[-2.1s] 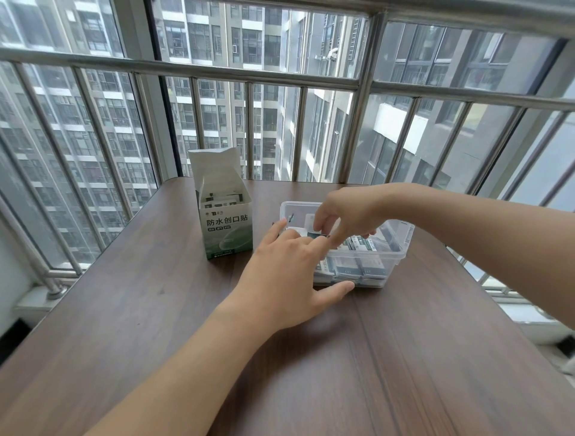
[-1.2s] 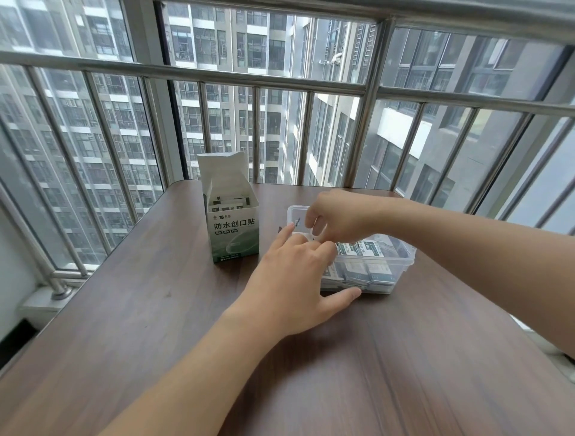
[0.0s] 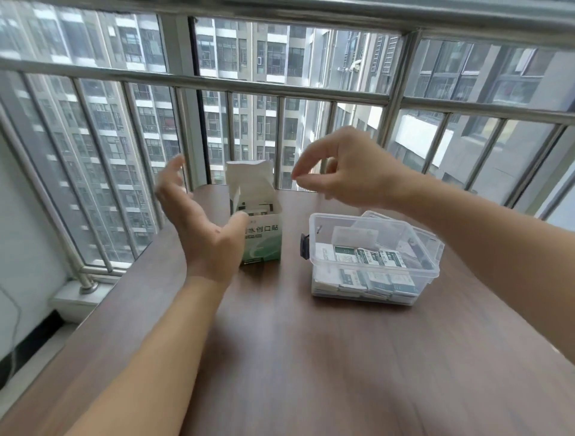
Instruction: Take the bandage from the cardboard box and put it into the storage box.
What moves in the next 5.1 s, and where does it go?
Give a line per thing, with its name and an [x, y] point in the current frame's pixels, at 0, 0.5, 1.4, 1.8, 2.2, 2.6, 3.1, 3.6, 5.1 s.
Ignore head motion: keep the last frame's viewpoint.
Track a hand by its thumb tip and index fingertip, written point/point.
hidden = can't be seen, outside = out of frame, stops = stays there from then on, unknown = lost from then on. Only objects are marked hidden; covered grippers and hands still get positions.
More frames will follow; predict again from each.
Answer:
green and white cardboard bandage box: [257, 222] [250, 208] [260, 219] [250, 227] stops
small stack of wrapped bandages: hidden hidden hidden [293, 180] [310, 221] [312, 218] [310, 220] [318, 223] [325, 246]
left hand: [238, 217]/[189, 165] [248, 238]/[241, 198] [254, 249]/[258, 207] [245, 239]/[232, 199] [288, 175]/[319, 199] [306, 204]/[332, 208] [289, 198]/[319, 214] [301, 197]/[329, 213] [319, 240]/[320, 232]
right hand: [302, 179]/[295, 178] [272, 223]/[253, 194] [282, 213]/[284, 216] [319, 165]/[310, 162] [332, 201]/[322, 201] [315, 213]/[304, 174] [312, 208]/[293, 184] [325, 222]/[313, 215] [328, 247]/[329, 226]

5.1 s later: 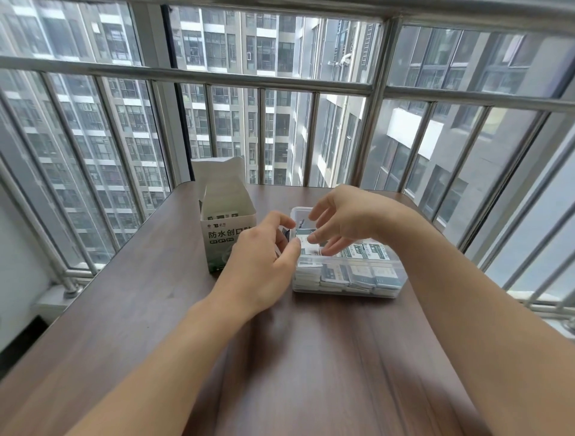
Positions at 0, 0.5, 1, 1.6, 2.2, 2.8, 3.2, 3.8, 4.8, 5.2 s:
small stack of wrapped bandages: [306, 241] [307, 241] [308, 241] [306, 239] [329, 240] [326, 247] [310, 248] [306, 246] [307, 241] [331, 240]
right hand: [308, 241]/[311, 220] [308, 239]/[309, 218] [309, 240]/[309, 221] [307, 243]/[302, 221] [339, 246]/[328, 226] [326, 255]/[325, 235] [317, 248]/[322, 241] [312, 238]/[315, 243] [308, 243]/[308, 234] [335, 241]/[330, 229]

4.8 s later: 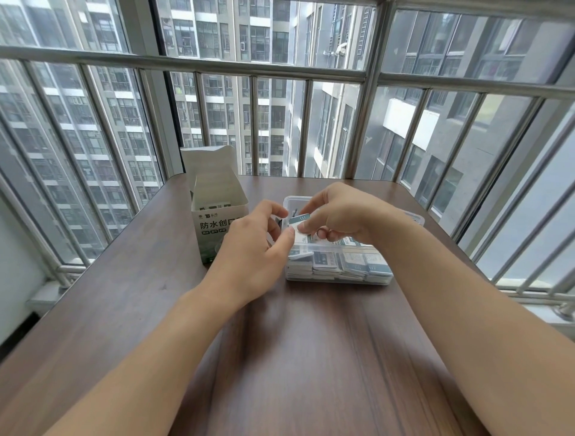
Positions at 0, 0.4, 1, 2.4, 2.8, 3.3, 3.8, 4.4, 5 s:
green and white cardboard bandage box: [217, 213] [217, 213] [217, 213] [225, 184] [234, 175] [220, 210] [226, 203] stops
small stack of wrapped bandages: [301, 230] [325, 229] [320, 238] hidden hidden hidden hidden hidden hidden
small stack of wrapped bandages: hidden hidden hidden [245, 198] [248, 192] [299, 185] [284, 196] [291, 200] [362, 213]
left hand: [291, 224]/[290, 215] [290, 223]/[290, 215] [291, 222]/[290, 214] [225, 203]/[206, 152] [235, 213]/[216, 164] [233, 234]/[195, 190] [268, 171]/[312, 193] [281, 181]/[319, 202] [288, 206]/[286, 197]
right hand: [302, 233]/[302, 223] [329, 230]/[323, 218] [325, 242]/[325, 229] [246, 202]/[220, 168] [255, 182]/[244, 184] [321, 189]/[307, 182] [298, 189]/[289, 189] [300, 181]/[286, 172] [363, 190]/[353, 199]

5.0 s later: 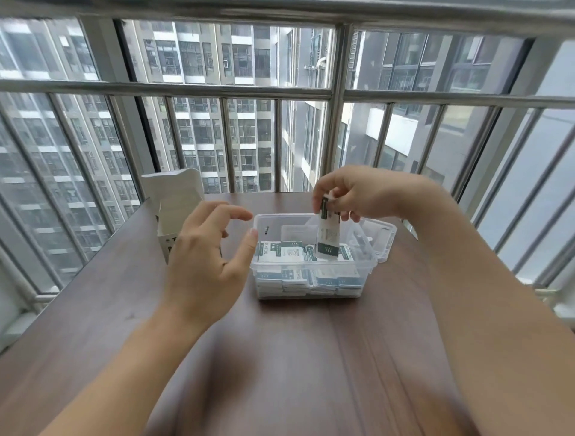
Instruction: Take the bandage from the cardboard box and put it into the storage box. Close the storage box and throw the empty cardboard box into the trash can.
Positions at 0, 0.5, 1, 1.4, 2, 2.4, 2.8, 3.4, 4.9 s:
clear plastic storage box lid: [373, 239] [373, 239] [373, 239] [373, 239] [373, 239] [373, 239] [373, 239] [373, 239] [382, 194]
small stack of wrapped bandages: [329, 228] [322, 246] [318, 253] [319, 255] [318, 257] [316, 256] [315, 255] [314, 260] [317, 262]
left hand: [251, 228]/[250, 218] [271, 254]/[272, 242] [273, 255]/[271, 239] [273, 251]/[269, 237] [271, 248]/[266, 234] [271, 250]/[266, 236] [271, 248]/[266, 236] [272, 245]/[266, 236] [282, 262]/[270, 237]
right hand: [329, 205]/[320, 215] [323, 231]/[309, 240] [319, 257]/[298, 235] [326, 257]/[311, 240] [323, 256]/[305, 228] [330, 257]/[304, 237] [329, 257]/[304, 231] [300, 257]/[313, 247] [421, 192]/[424, 193]

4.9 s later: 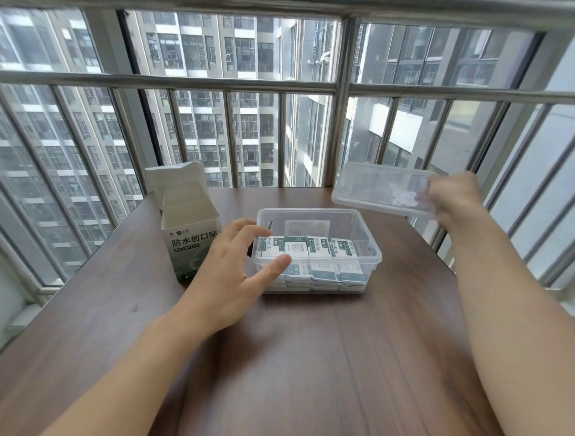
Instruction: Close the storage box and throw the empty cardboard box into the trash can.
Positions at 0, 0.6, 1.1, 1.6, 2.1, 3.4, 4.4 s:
green and white cardboard bandage box: [190, 229] [190, 229] [190, 229] [190, 229] [190, 229] outside outside
clear plastic storage box lid: [386, 190] [317, 219] [317, 232] [316, 233] [317, 234] [259, 261] hidden
left hand: [285, 257]/[274, 231] [282, 249]/[262, 214] [288, 255]/[270, 234] [270, 235]/[266, 243] [260, 238]/[270, 222] outside outside
right hand: [426, 188]/[429, 189] [357, 197]/[363, 210] [357, 223]/[368, 227] [358, 229]/[366, 239] [355, 223]/[370, 231] outside/[28, 180] outside

